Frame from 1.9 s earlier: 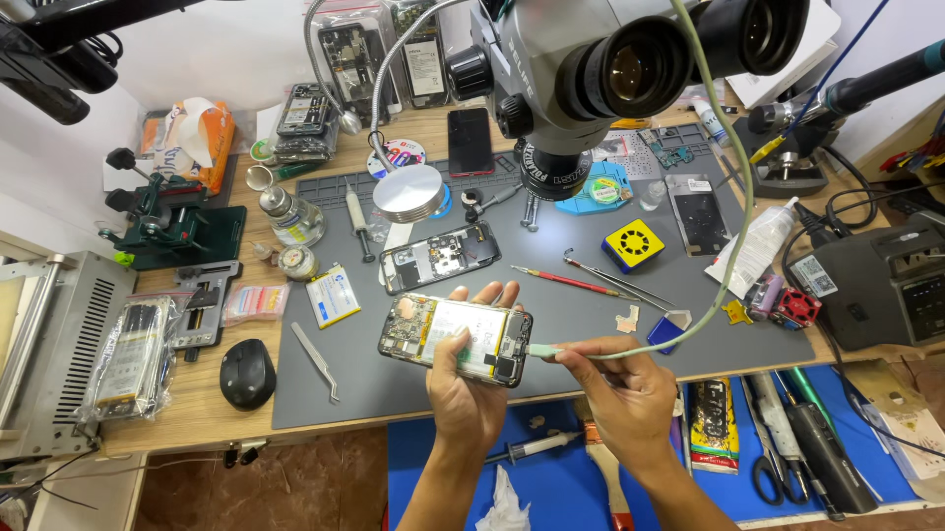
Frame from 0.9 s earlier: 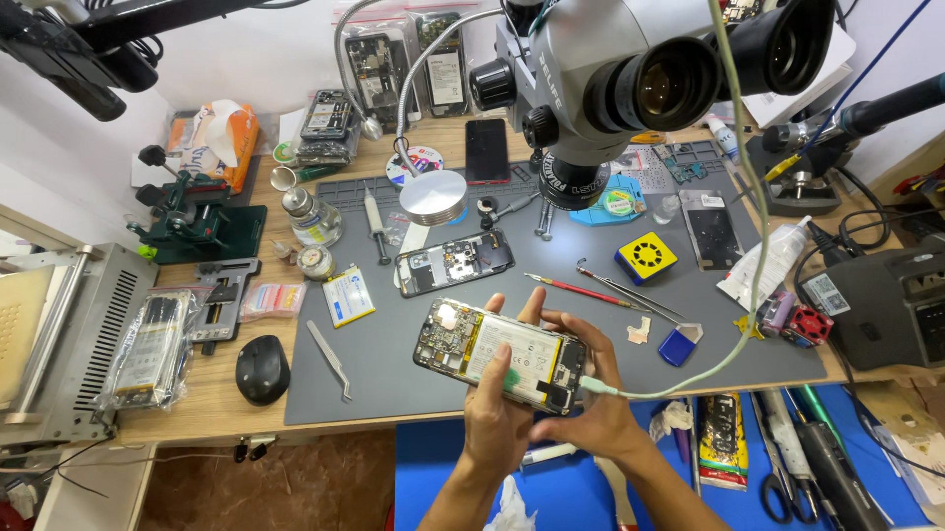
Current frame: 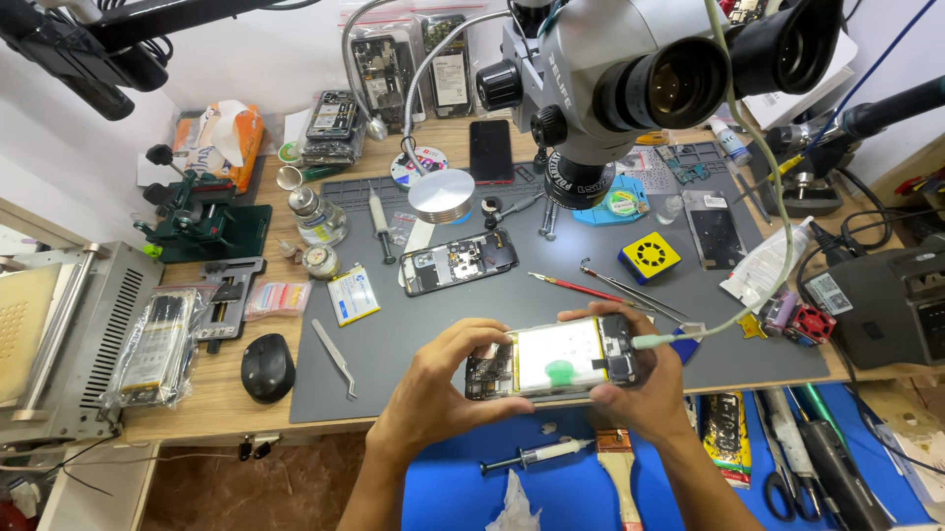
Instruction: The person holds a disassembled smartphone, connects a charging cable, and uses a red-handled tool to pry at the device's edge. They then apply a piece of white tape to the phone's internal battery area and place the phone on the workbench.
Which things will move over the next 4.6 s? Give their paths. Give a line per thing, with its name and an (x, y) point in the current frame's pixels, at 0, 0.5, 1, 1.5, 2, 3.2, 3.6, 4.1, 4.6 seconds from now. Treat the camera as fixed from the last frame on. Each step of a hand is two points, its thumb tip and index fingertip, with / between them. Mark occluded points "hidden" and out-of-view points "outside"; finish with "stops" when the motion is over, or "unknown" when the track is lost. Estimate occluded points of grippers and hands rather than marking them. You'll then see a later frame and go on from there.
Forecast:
opened smartphone with exposed battery: (549, 358) (520, 303) (525, 301) (528, 308) (546, 299) (572, 312) (574, 314) (583, 316) (573, 339)
light green charging cable: (777, 180) (787, 149) (770, 164) (750, 205) (802, 155) (786, 120) (795, 117) (801, 116) (763, 142)
left hand: (530, 408)/(509, 342) (478, 323)/(527, 316) (486, 317)/(518, 314) (485, 315)/(530, 317) (500, 311)/(550, 311) (574, 361)/(524, 319) (576, 356)/(548, 312) (538, 342)/(532, 293) (562, 329)/(564, 329)
right hand: (597, 394)/(592, 314) (611, 291)/(570, 250) (585, 285)/(567, 254) (561, 295)/(559, 272) (573, 285)/(575, 258) (581, 316)/(576, 299) (583, 318)/(580, 297) (599, 319)/(596, 300) (582, 336)/(584, 322)

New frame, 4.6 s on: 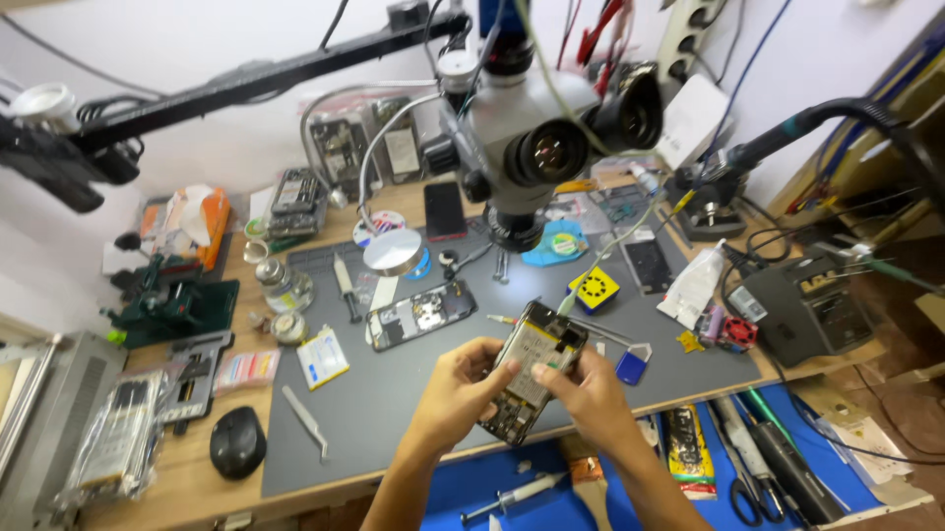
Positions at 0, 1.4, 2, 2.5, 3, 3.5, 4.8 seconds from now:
opened smartphone with exposed battery: (530, 372) (516, 372) (518, 370) (535, 346) (506, 338) (450, 364) (500, 356)
light green charging cable: (657, 184) (613, 170) (599, 189) (575, 243) (618, 270) (616, 230) (634, 238)
left hand: (517, 363)/(520, 363) (519, 355)/(513, 355) (518, 360)/(507, 347) (389, 344)/(392, 334) (476, 417)/(469, 363) (462, 388)/(468, 369) (469, 427)/(461, 425)
right hand: (538, 368)/(540, 355) (528, 363)/(535, 363) (527, 356)/(528, 348) (553, 345)/(552, 330) (522, 353)/(520, 333) (469, 380)/(464, 361) (523, 364)/(521, 348)

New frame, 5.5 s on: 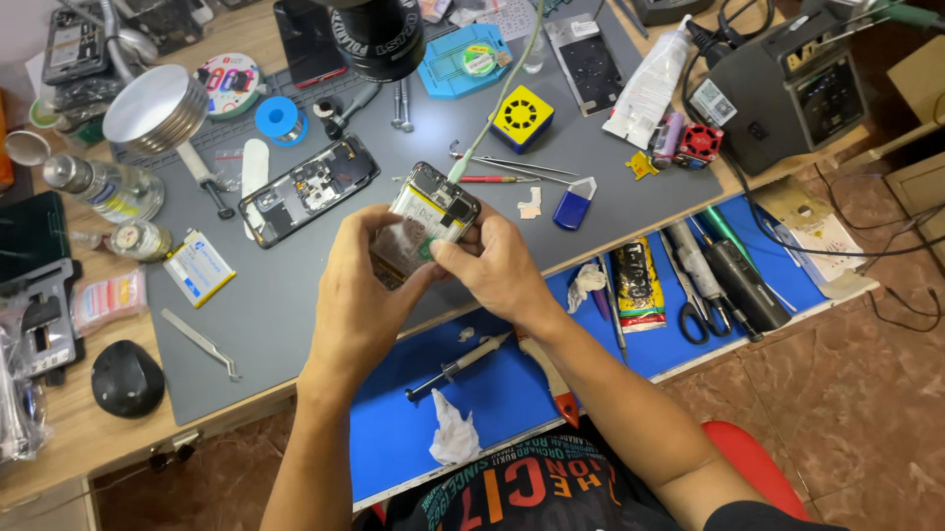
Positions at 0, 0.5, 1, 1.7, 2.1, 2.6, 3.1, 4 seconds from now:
opened smartphone with exposed battery: (422, 226) (428, 235) (425, 213) (433, 214) (423, 225) (441, 226) (439, 230) (428, 250)
light green charging cable: (529, 44) (532, 6) outside outside outside outside outside outside
left hand: (440, 266)/(396, 217) (426, 260)/(398, 233) (439, 246)/(418, 235) (424, 247)/(428, 235) (410, 244)/(405, 230) (401, 230)/(413, 222) (394, 233)/(411, 224) (392, 240)/(388, 242)
right hand: (427, 242)/(430, 223) (441, 235)/(449, 215) (437, 223)/(446, 213) (460, 223)/(458, 179) (485, 207)/(477, 184) (484, 210)/(483, 189) (487, 211)/(483, 193) (461, 211)/(457, 201)

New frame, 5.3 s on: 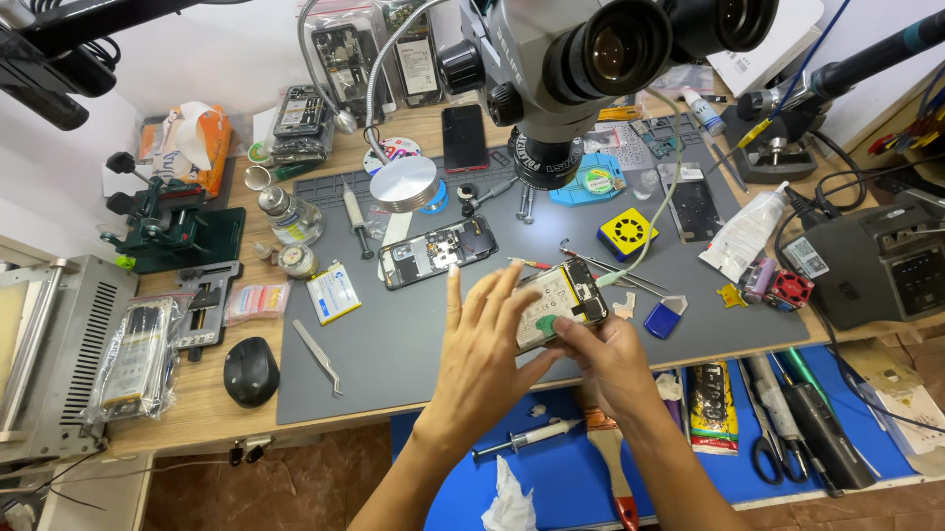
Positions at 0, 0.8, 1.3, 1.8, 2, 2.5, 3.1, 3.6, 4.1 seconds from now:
opened smartphone with exposed battery: (540, 310) (502, 309) (521, 310) (519, 290) (519, 291) (524, 295) (522, 335) (515, 328) (511, 318)
light green charging cable: (679, 125) (678, 142) (732, 143) (742, 145) (734, 145) (705, 139) (673, 138) (667, 144) (655, 137)
left hand: (558, 348)/(537, 291) (506, 351)/(483, 263) (520, 345)/(522, 309) (483, 304)/(481, 269) (483, 306)/(482, 280) (495, 342)/(457, 261) (473, 329)/(486, 330) (475, 350)/(491, 320) (480, 330)/(486, 310)
right hand: (553, 315)/(550, 309) (549, 424)/(558, 437) (540, 364)/(535, 273) (536, 329)/(541, 262) (532, 327)/(537, 265) (543, 350)/(546, 266) (551, 387)/(572, 340) (547, 376)/(552, 331) (551, 370)/(545, 307)

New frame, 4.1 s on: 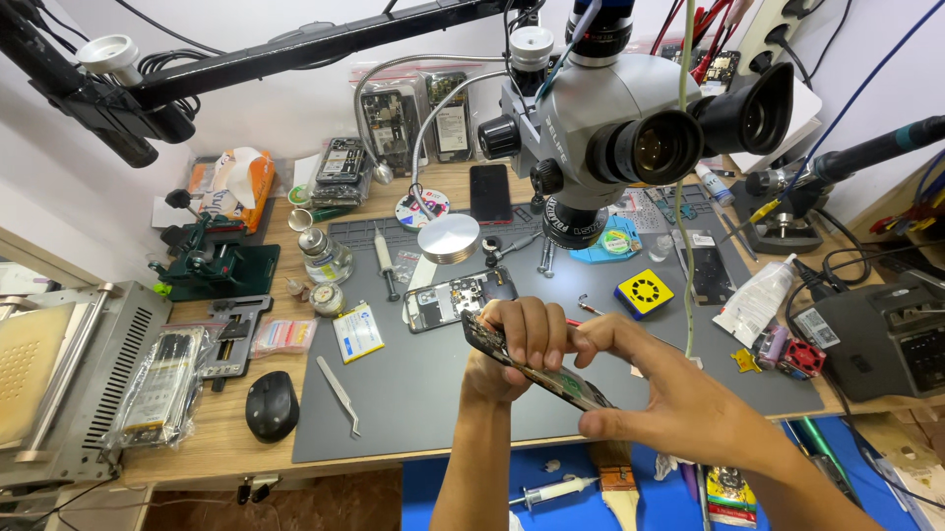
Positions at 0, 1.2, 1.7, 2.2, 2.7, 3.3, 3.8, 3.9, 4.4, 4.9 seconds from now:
opened smartphone with exposed battery: (540, 369) (552, 362) (549, 358) (549, 357) (548, 355) (552, 351) stops
light green charging cable: (679, 214) (660, 210) stops
left hand: (516, 379)/(519, 360) (561, 375)/(543, 357) (562, 367)/(542, 349) (562, 366)/(542, 348) (562, 364)/(542, 349) (557, 356)/(537, 340) (559, 353)/(539, 340) (561, 354)/(539, 338) stops
right hand: (577, 423)/(571, 360) (598, 377)/(602, 387) (597, 373)/(605, 381) (593, 372)/(604, 381) (595, 370)/(606, 379) (592, 365)/(598, 370) stops

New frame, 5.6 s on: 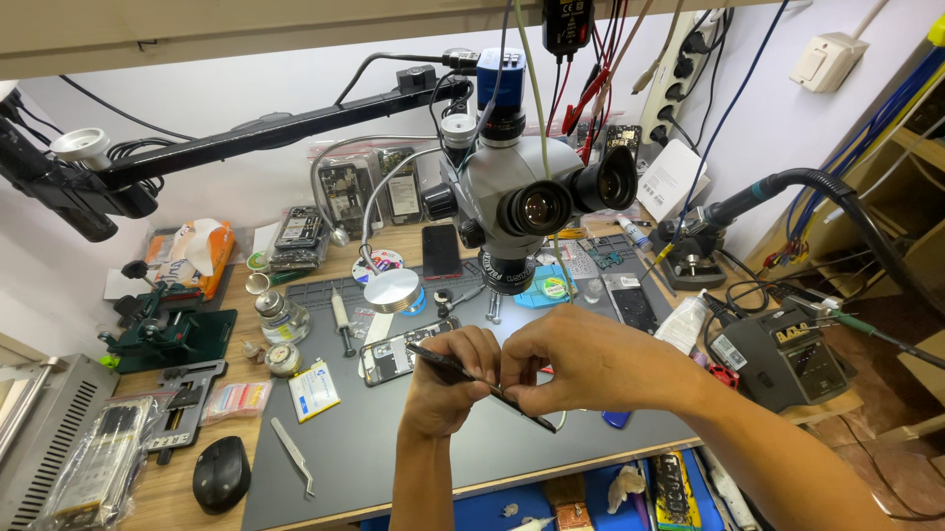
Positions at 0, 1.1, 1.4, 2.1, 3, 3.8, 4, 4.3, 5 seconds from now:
opened smartphone with exposed battery: (481, 386) (480, 388) (479, 389) (478, 388) (475, 398) (486, 379) (483, 381) (479, 378) (448, 377)
light green charging cable: (560, 254) (556, 252) (558, 252) (556, 255) (562, 271) (593, 266) (594, 262) (600, 260) (573, 257)
left hand: (490, 390)/(472, 380) (496, 394)/(477, 383) (496, 394)/(475, 383) (495, 390)/(473, 381) (323, 387)/(465, 399) (493, 384)/(492, 374) (491, 383)/(490, 370) (484, 380)/(484, 372) (446, 384)/(438, 371)
right hand: (521, 397)/(526, 402) (518, 395)/(523, 400) (516, 396)/(520, 400) (511, 389)/(511, 398) (507, 390)/(510, 380) (504, 365)/(507, 366) (504, 364)/(505, 368) (502, 365)/(497, 357) (546, 383)/(545, 373)

